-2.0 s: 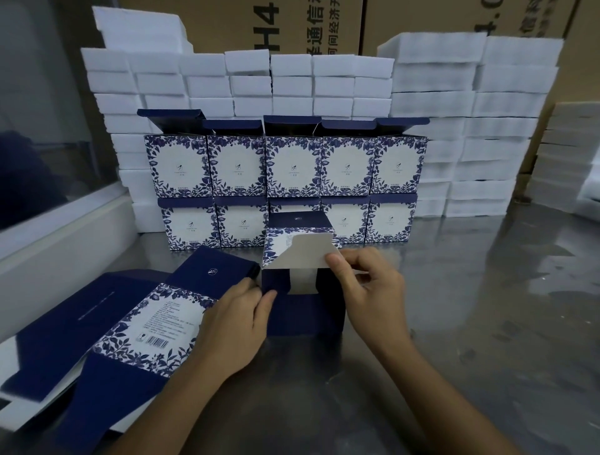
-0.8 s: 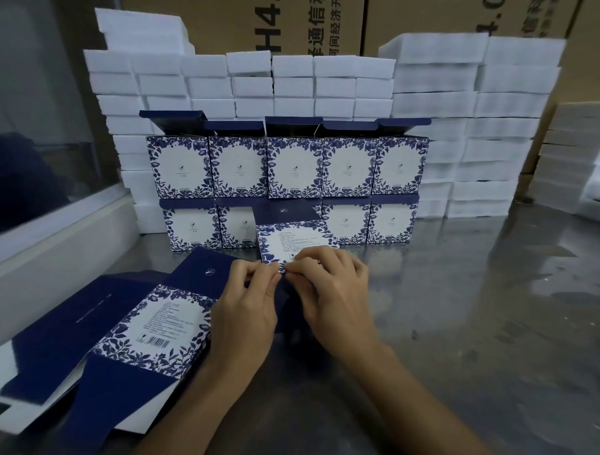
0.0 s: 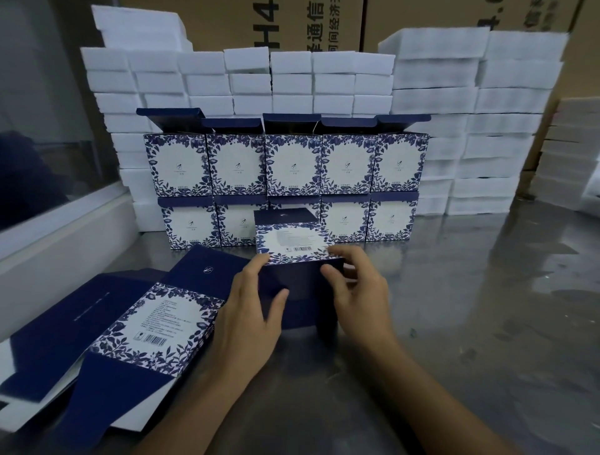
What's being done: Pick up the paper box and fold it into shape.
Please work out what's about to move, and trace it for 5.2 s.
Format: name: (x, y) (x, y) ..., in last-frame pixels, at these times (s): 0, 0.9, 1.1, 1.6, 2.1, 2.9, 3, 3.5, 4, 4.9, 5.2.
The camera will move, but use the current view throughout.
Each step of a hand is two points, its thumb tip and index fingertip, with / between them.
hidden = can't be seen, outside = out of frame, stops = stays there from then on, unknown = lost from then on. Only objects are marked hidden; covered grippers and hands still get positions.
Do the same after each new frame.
navy and white floral paper box: (296, 267) (299, 249) (289, 256) (296, 269) (306, 269) (289, 266) (291, 265) (306, 272) (299, 275) (304, 272) (311, 271)
left hand: (285, 288)/(265, 252) (273, 278)/(250, 258) (294, 294)/(243, 247) (301, 307)/(264, 289) (302, 327)/(275, 274) (309, 322)/(261, 263) (312, 325)/(261, 256) (303, 295)/(278, 245) (236, 264)/(250, 285) (279, 294)/(268, 310) (278, 280)/(259, 259)
right hand: (322, 268)/(325, 249) (328, 279)/(336, 262) (317, 267)/(321, 260) (342, 255)/(332, 267) (354, 263)/(358, 293) (313, 277)/(326, 319) (315, 270)/(313, 316) (352, 241)/(336, 241) (336, 250)/(332, 246) (320, 254)/(336, 238) (342, 244)/(346, 238)

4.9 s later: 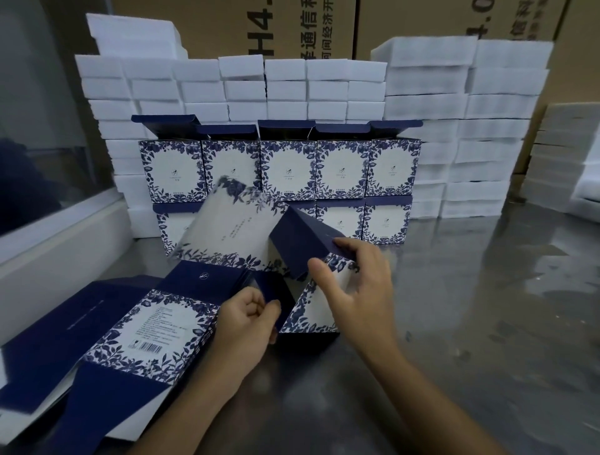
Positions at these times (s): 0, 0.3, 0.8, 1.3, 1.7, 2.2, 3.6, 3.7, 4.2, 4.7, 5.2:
navy and white floral paper box: (300, 277) (307, 276) (301, 292) (290, 296) (299, 293) (300, 288) (296, 286) (294, 287) (284, 288) (296, 296) (291, 304)
left hand: (275, 299)/(264, 316) (274, 285)/(255, 265) (252, 279)/(264, 275) (293, 303)/(239, 243) (276, 284)/(260, 251) (273, 279)/(271, 267) (266, 279)/(259, 259) (258, 280)/(257, 258) (265, 283)/(255, 257) (246, 275)/(236, 239) (251, 277)/(245, 237)
right hand: (316, 259)/(331, 242) (337, 248)/(342, 243) (348, 253)/(341, 260) (345, 263)/(341, 256) (351, 248)/(320, 255) (306, 265)/(305, 257) (352, 253)/(338, 244) (341, 262)/(344, 242) (332, 266)/(324, 288) (285, 302)/(355, 222) (310, 273)/(313, 253)

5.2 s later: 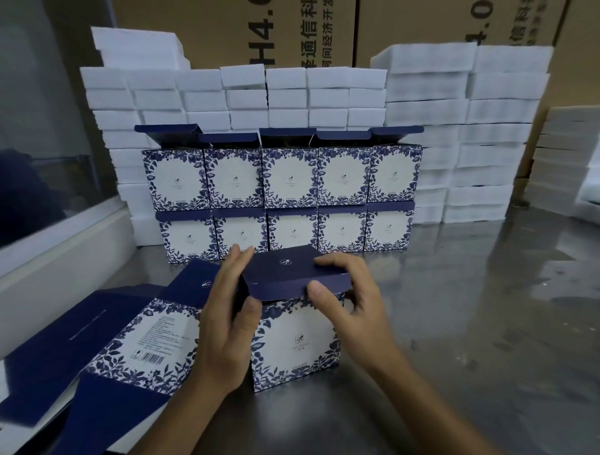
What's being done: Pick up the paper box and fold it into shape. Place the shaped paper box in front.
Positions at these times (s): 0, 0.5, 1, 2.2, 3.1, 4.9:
navy and white floral paper box: (293, 314) (295, 300) (291, 296) (319, 275) (363, 246) (371, 248)
navy and white floral paper box: (129, 342) (129, 342) (129, 342) (129, 342) (126, 342) (288, 284)
left hand: (253, 287)/(247, 246) (272, 290)/(273, 267) (269, 287)/(271, 269) (285, 324)/(297, 299) (225, 321)/(202, 307) (225, 289)/(224, 280)
right hand: (312, 282)/(315, 262) (307, 279)/(307, 268) (292, 281)/(287, 269) (300, 289)/(310, 250) (338, 300)/(345, 274) (367, 262)/(365, 240)

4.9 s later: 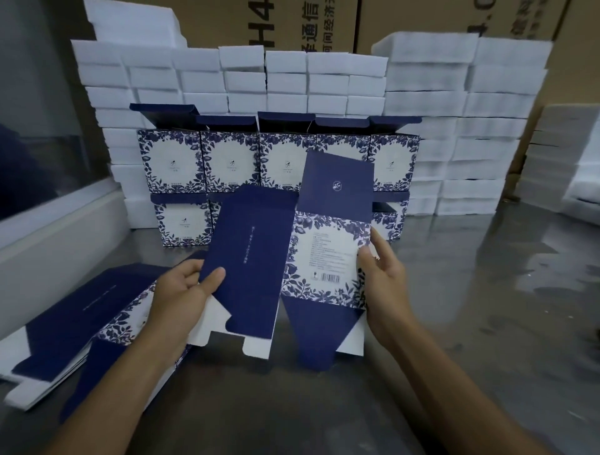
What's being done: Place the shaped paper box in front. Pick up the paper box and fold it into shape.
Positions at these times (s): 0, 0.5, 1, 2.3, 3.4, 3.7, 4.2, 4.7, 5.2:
navy and white floral paper box: (286, 263) (265, 257) (257, 274) (272, 256) (281, 260) (280, 257) (277, 246) (279, 248) (281, 251)
right hand: (361, 248)/(361, 227) (322, 248)/(329, 208) (302, 255)/(300, 234) (339, 248)/(332, 250) (318, 261)/(318, 260) (320, 261)/(327, 267) (279, 283)/(290, 320) (290, 281)/(296, 320) (313, 262)/(316, 300)

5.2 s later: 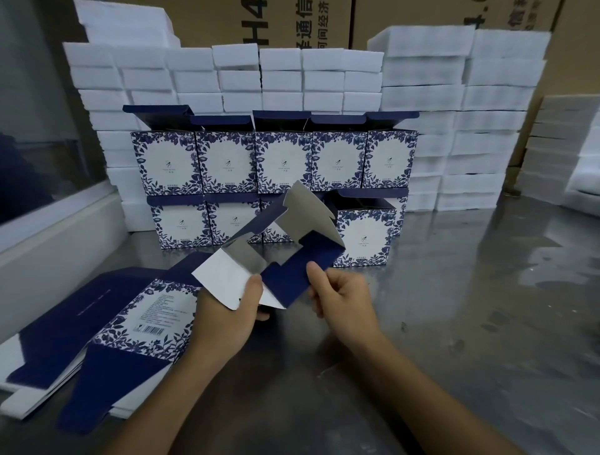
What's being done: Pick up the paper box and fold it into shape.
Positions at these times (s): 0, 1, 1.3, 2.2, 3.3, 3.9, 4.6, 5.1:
navy and white floral paper box: (277, 251) (273, 266) (282, 270) (274, 265) (288, 270) stops
left hand: (253, 278)/(256, 284) (250, 255)/(247, 254) (272, 271)/(261, 260) (260, 273)/(253, 253) (262, 290)/(237, 321) (243, 275)/(246, 288) (267, 270)/(267, 264) (271, 277)/(258, 257)
right hand: (311, 262)/(315, 299) (304, 266)/(309, 242) (323, 263)/(327, 272) (291, 290)/(311, 239) (322, 256)/(322, 263) (320, 255)/(315, 253) (285, 272)/(274, 267) (297, 265)/(295, 258)

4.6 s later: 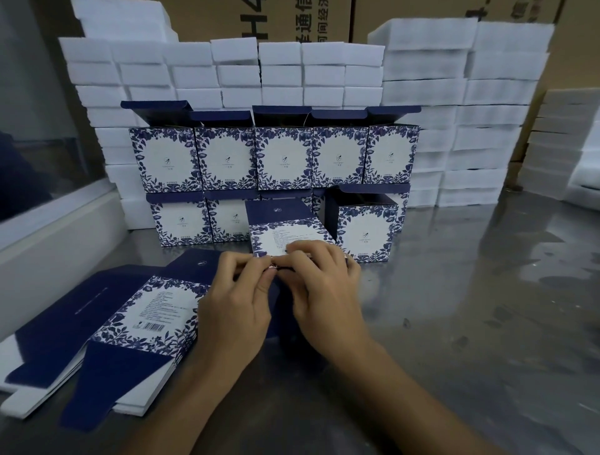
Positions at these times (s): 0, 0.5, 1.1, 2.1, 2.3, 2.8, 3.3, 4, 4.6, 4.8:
left hand: (268, 266)/(268, 260) (272, 273)/(259, 253) (276, 291)/(249, 252) (243, 278)/(240, 263) (259, 276)/(226, 248) (272, 287)/(249, 281) (290, 317)/(251, 264) (288, 324)/(255, 270) (302, 307)/(250, 247) (303, 303)/(255, 234)
right hand: (287, 269)/(276, 264) (299, 261)/(296, 254) (303, 285)/(313, 246) (307, 271)/(325, 258) (293, 279)/(322, 246) (318, 256)/(301, 252) (344, 244)/(330, 266) (325, 269)/(331, 299) (322, 249)/(316, 268) (338, 241)/(328, 249)

